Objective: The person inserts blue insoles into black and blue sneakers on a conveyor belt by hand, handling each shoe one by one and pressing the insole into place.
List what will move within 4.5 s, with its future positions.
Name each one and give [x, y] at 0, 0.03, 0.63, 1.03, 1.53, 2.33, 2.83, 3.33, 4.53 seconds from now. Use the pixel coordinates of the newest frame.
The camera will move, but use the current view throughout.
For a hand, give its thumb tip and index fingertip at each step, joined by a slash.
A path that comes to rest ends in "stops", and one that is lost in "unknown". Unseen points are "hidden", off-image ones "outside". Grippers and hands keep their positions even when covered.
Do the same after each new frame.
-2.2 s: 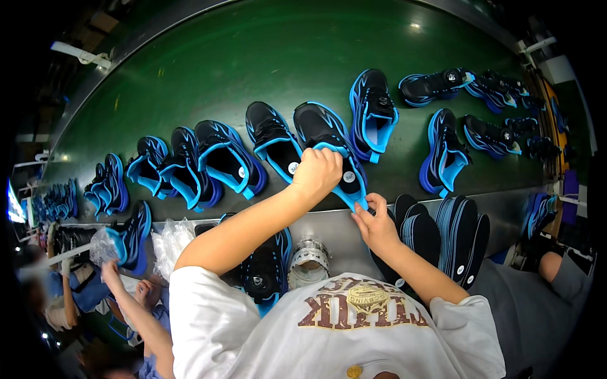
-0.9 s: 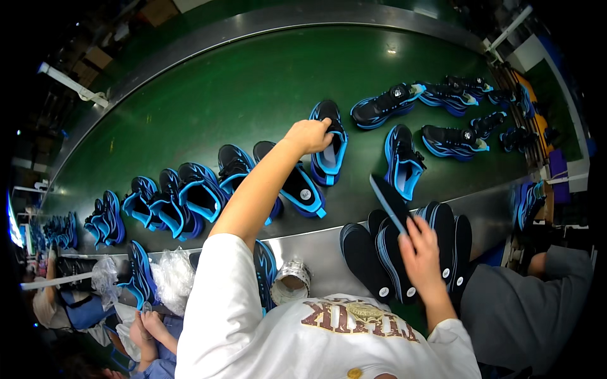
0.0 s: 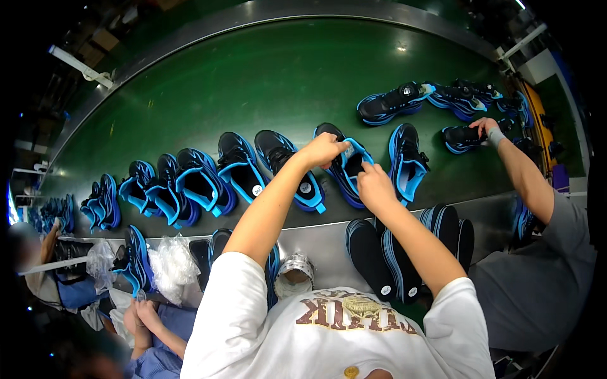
black and blue sneaker: [407, 162] [407, 162] [407, 162] [407, 162] [407, 162] [407, 162] [407, 162] [403, 168] [381, 160]
black and blue insole: hidden hidden hidden hidden hidden hidden [421, 246] [429, 247] [391, 166]
left hand: [352, 145]/[337, 153] [351, 144]/[337, 153] [347, 143]/[338, 154] [345, 143]/[335, 155] [343, 146]/[333, 139] [332, 164]/[330, 160] [323, 135]/[326, 141] [412, 178]/[414, 151] [394, 137]/[383, 140]
right hand: [361, 182]/[362, 179] [358, 180]/[359, 177] [361, 184]/[360, 184] [351, 179]/[354, 176] [355, 188]/[359, 185] [358, 210]/[360, 200] [428, 241]/[435, 227] [437, 274]/[444, 258] [398, 182]/[400, 177]

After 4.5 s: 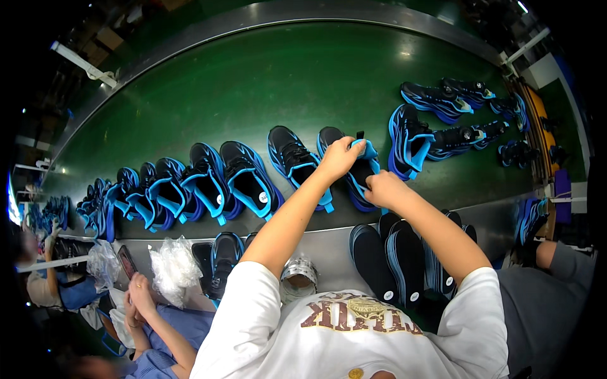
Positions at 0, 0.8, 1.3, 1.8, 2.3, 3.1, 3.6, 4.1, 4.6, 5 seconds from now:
black and blue sneaker: [410, 140] [410, 140] [410, 140] [410, 140] [410, 140] [410, 140] [406, 159] [403, 166] stops
black and blue insole: [361, 173] [358, 174] [358, 173] [361, 181] [363, 180] [374, 177] [374, 177] hidden hidden hidden
black and blue insole: hidden hidden hidden hidden [396, 256] [399, 255] [449, 175] [424, 173] [408, 168] [410, 170]
left hand: [363, 142]/[354, 146] [360, 144]/[355, 153] [353, 147]/[352, 133] [348, 166]/[346, 160] [348, 163]/[345, 157] [406, 115]/[388, 117] [416, 136]/[403, 134] [406, 141]/[394, 151] [407, 142]/[393, 151] [410, 142]/[396, 144]
right hand: [370, 191]/[373, 186] [361, 190]/[361, 183] [357, 198]/[369, 200] [378, 213]/[377, 203] [374, 214]/[375, 199] [398, 287]/[410, 270] [462, 198]/[462, 197] [439, 190]/[439, 190] [411, 175]/[412, 176] [412, 192]/[420, 185]

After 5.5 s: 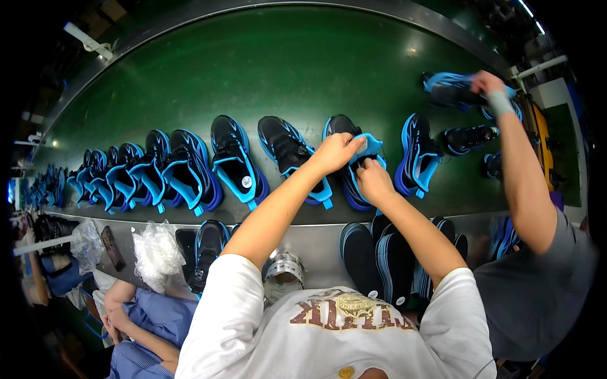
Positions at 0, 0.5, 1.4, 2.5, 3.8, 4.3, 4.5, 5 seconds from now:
black and blue sneaker: [353, 162] [352, 164] [349, 170] [337, 156] stops
black and blue sneaker: [417, 155] [417, 155] [417, 155] [422, 160] [396, 162] stops
black and blue insole: [360, 169] [360, 170] [360, 192] [346, 163] stops
black and blue insole: hidden hidden [408, 249] [415, 258] [399, 169] stops
left hand: [363, 140]/[350, 148] [360, 136]/[351, 143] [351, 179]/[350, 175] [437, 156]/[427, 136] [409, 140]/[389, 149] [403, 143]/[385, 149] [404, 145]/[386, 149] [396, 156]/[397, 145]
right hand: [358, 177]/[359, 176] [358, 186]/[359, 178] [365, 235]/[366, 222] [410, 292]/[424, 274] [403, 186]/[404, 182] [389, 174]/[391, 176] [392, 183]/[393, 180] [392, 188]/[398, 188]

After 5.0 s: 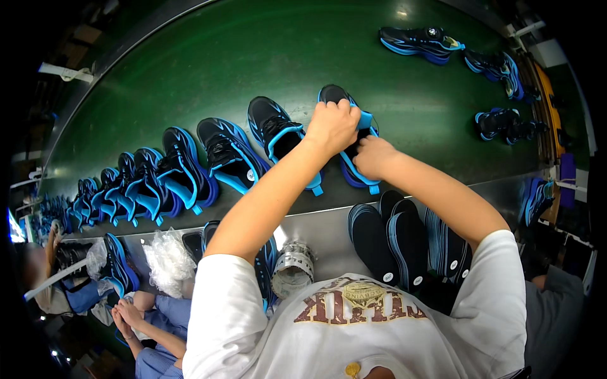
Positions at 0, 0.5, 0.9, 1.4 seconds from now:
black and blue sneaker: [349, 135] [347, 136] [352, 136] [350, 156]
black and blue insole: [358, 147] [359, 158] [361, 149] [358, 163]
left hand: [352, 130]/[349, 116] [346, 149]/[345, 145] [278, 258]/[271, 260] [319, 270]/[316, 261]
right hand: [356, 167]/[366, 165] [366, 204]/[371, 193] [359, 180]/[359, 168] [342, 231]/[342, 211]

